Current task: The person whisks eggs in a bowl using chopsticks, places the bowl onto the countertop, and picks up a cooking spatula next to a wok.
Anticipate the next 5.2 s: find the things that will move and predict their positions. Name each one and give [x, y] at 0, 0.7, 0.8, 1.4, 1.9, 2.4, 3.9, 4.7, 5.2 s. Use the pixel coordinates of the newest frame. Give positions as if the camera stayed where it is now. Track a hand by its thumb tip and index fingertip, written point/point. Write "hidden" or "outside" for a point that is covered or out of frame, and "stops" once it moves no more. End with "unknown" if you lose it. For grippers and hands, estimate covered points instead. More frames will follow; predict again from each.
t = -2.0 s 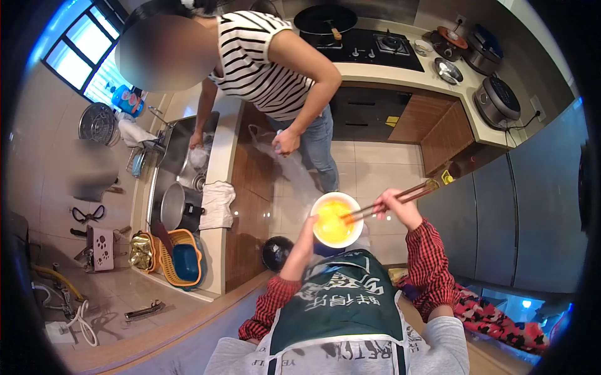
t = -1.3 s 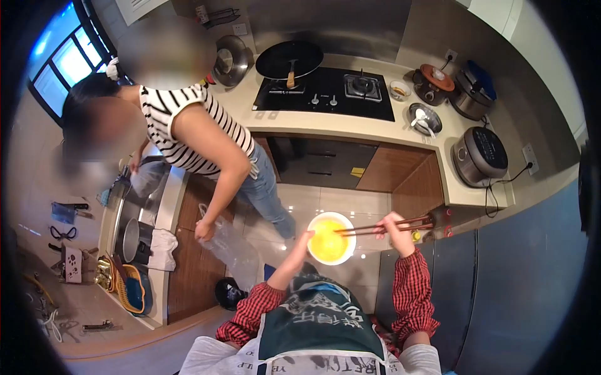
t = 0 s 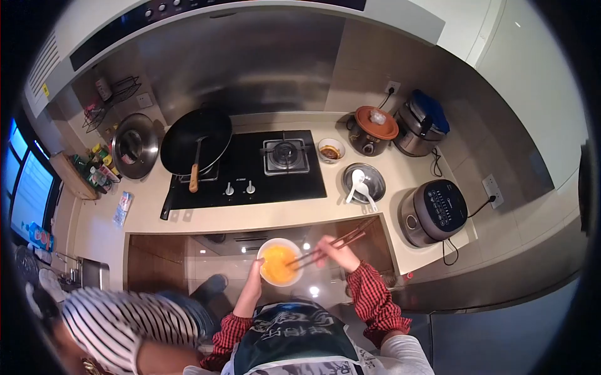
white bowl of beaten eggs: [280, 262] [290, 254] [291, 253] [244, 249] [194, 237] [183, 227] [176, 234] [179, 234] [171, 231]
pair of brown wooden chopsticks: [327, 249] [333, 241] [340, 241] [285, 232] [220, 226] [210, 212] [207, 213] [206, 213] [200, 215]
left hand: [260, 259]/[269, 257] [271, 252]/[276, 249] [273, 249]/[279, 246] [222, 246]/[232, 245] [176, 232]/[187, 231] [166, 227]/[176, 225] [160, 233]/[170, 230] [162, 235]/[170, 231] [155, 232]/[166, 228]
right hand: [323, 242]/[319, 249] [336, 234]/[332, 242] [339, 234]/[334, 241] [283, 225]/[279, 232] [216, 217]/[215, 224] [205, 207]/[206, 215] [201, 207]/[204, 216] [204, 204]/[203, 211] [197, 203]/[198, 212]

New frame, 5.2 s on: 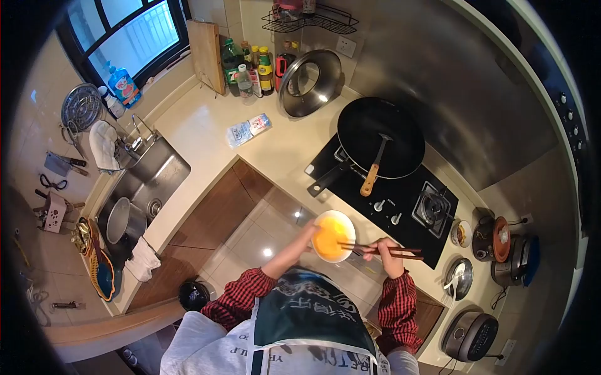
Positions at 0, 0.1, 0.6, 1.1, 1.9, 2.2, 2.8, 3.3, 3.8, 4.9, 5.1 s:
pair of brown wooden chopsticks: [380, 250] [382, 239] [378, 247] [379, 241] [376, 238] [385, 233] [392, 230] [386, 236] [383, 236] [388, 248] [391, 246]
right hand: [387, 239]/[378, 244] [392, 234]/[383, 237] [382, 237]/[372, 242] [384, 235]/[374, 238] [378, 229]/[368, 236] [388, 226]/[379, 230] [398, 222]/[389, 228] [387, 225]/[378, 233] [395, 231]/[385, 236] [400, 241]/[389, 245] [403, 240]/[393, 243]

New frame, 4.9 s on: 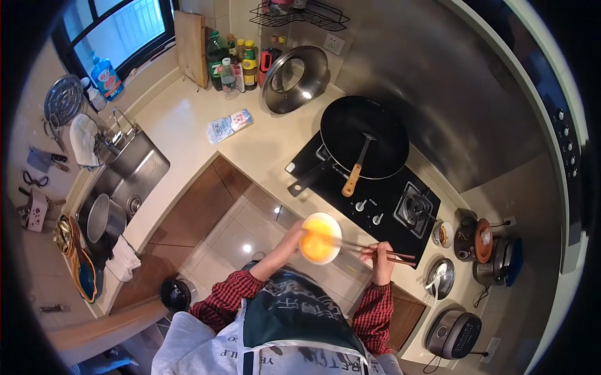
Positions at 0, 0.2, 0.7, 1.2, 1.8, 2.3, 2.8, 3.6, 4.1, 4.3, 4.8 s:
white bowl of beaten eggs: [319, 238] [324, 239] [327, 243] [333, 244] [335, 248] [335, 248] [332, 245] [338, 248] [335, 248] stops
pair of brown wooden chopsticks: [370, 250] [374, 248] [376, 258] [380, 269] [389, 274] [379, 272] [384, 267] [379, 272] [382, 267] [380, 271] [380, 272]
left hand: [306, 230]/[310, 221] [310, 231]/[314, 223] [314, 232]/[317, 228] [323, 232]/[324, 232] [327, 236]/[329, 234] [329, 237]/[329, 235] [322, 234]/[324, 234] [331, 236]/[332, 236] [323, 237]/[326, 239] [326, 237]/[328, 238] [324, 242]/[325, 242]
right hand: [382, 244]/[371, 248] [386, 243]/[375, 246] [379, 252]/[371, 254] [378, 266]/[376, 270] stops

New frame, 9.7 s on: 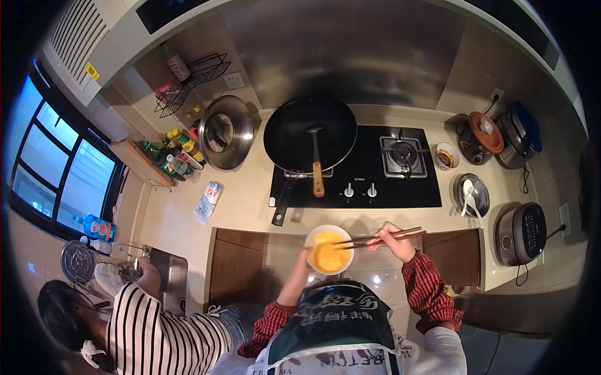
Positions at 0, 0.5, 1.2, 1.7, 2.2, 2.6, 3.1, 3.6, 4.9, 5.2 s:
white bowl of beaten eggs: [329, 249] [333, 250] [337, 251] [341, 250] [339, 248] [341, 249] [343, 248] [338, 246] [343, 250] [343, 250]
pair of brown wooden chopsticks: [379, 239] [391, 238] [390, 247] [390, 248] [391, 238] [389, 235] [392, 249] [386, 241] [395, 239] [394, 246]
left hand: [309, 251]/[317, 247] [315, 248]/[322, 243] [320, 246]/[326, 243] [324, 247]/[332, 245] [322, 245]/[331, 245] [322, 246]/[327, 241] [326, 245]/[329, 235] [319, 245]/[324, 237] [326, 244]/[333, 244] [325, 243]/[333, 242]
right hand: [382, 232]/[379, 237] [384, 237]/[380, 241] [390, 243]/[387, 248] [388, 246]/[386, 250] [390, 238]/[387, 241] [392, 234]/[389, 237] [394, 238]/[390, 242] [391, 233]/[386, 238] [396, 234]/[392, 239] [395, 235]/[391, 240]

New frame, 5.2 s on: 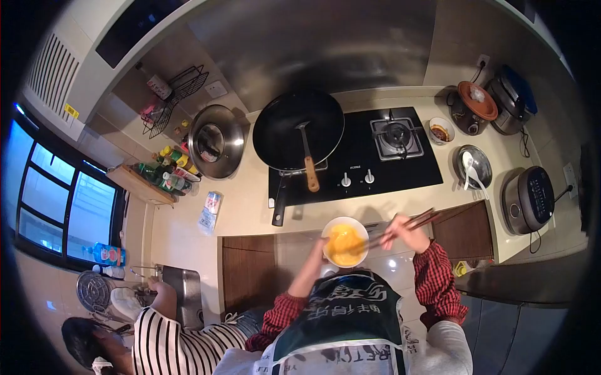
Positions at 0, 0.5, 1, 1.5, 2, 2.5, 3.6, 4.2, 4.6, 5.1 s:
white bowl of beaten eggs: [345, 242] [350, 239] [357, 238] [353, 241] [349, 242] stops
pair of brown wooden chopsticks: [394, 232] [404, 233] [408, 226] [410, 235] [397, 236] [396, 228] [398, 228] [396, 234] [398, 233] [396, 229]
left hand: [325, 238]/[334, 235] [332, 234]/[340, 230] [339, 233]/[346, 230] [335, 235]/[342, 233] [330, 240]/[337, 238] [327, 242]/[337, 241] [327, 241]/[334, 239] [326, 239]/[333, 235] stops
right hand: [394, 220]/[391, 226] [397, 230]/[395, 235] [408, 225]/[404, 230] [405, 226]/[401, 231] [395, 230]/[392, 236] [399, 221]/[396, 227] stops

